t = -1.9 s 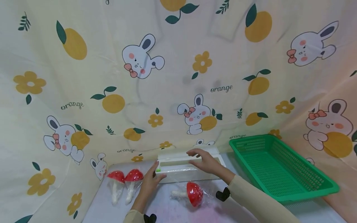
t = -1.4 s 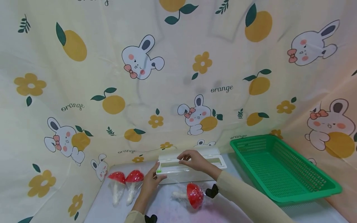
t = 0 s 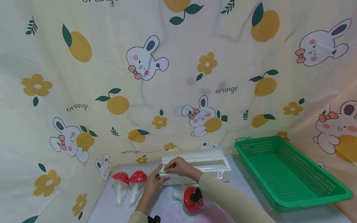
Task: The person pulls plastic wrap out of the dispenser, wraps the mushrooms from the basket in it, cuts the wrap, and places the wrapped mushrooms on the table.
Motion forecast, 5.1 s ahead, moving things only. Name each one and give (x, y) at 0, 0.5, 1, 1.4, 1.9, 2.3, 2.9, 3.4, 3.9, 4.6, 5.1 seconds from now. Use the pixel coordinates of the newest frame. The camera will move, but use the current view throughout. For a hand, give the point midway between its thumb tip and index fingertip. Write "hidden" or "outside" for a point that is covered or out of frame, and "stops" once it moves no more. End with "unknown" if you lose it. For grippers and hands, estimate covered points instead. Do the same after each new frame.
sheet of clear plastic wrap: (184, 191) (184, 191) (184, 191) (184, 191) (184, 191) (184, 191) (184, 191) (184, 191) (184, 191) (184, 191) (199, 198)
green slide cutter of the wrap dispenser: (162, 172) (162, 172) (162, 172) (164, 172) (169, 171) (182, 171) (204, 169) (223, 168) (227, 168) hidden hidden
left hand: (169, 169) (169, 169) (169, 169) (169, 169) (169, 169) (169, 169) (168, 169) (169, 170) (168, 170) (171, 171) (172, 177)
right hand: (168, 171) (167, 172) (168, 173) (170, 172) (175, 172) (187, 171) (208, 170) (229, 169) (232, 169) (224, 170) (225, 172)

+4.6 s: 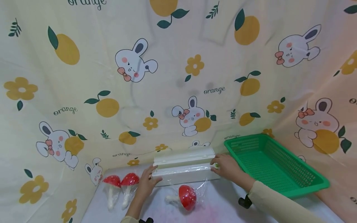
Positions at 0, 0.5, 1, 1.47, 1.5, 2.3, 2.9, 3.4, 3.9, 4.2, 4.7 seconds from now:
red-capped toy mushroom: (185, 198) (185, 198) (185, 198) (185, 198) (185, 198) (185, 198) (185, 196) (185, 196) (185, 190) (186, 189) (187, 192)
left hand: (164, 171) (164, 177) (162, 177) (163, 183) (164, 184) (169, 193) (179, 194) (181, 199) (180, 190) (180, 190) (183, 196)
right hand: (215, 168) (215, 170) (214, 175) (214, 188) (214, 189) (204, 195) (195, 193) (195, 194) (196, 188) (197, 187) (198, 190)

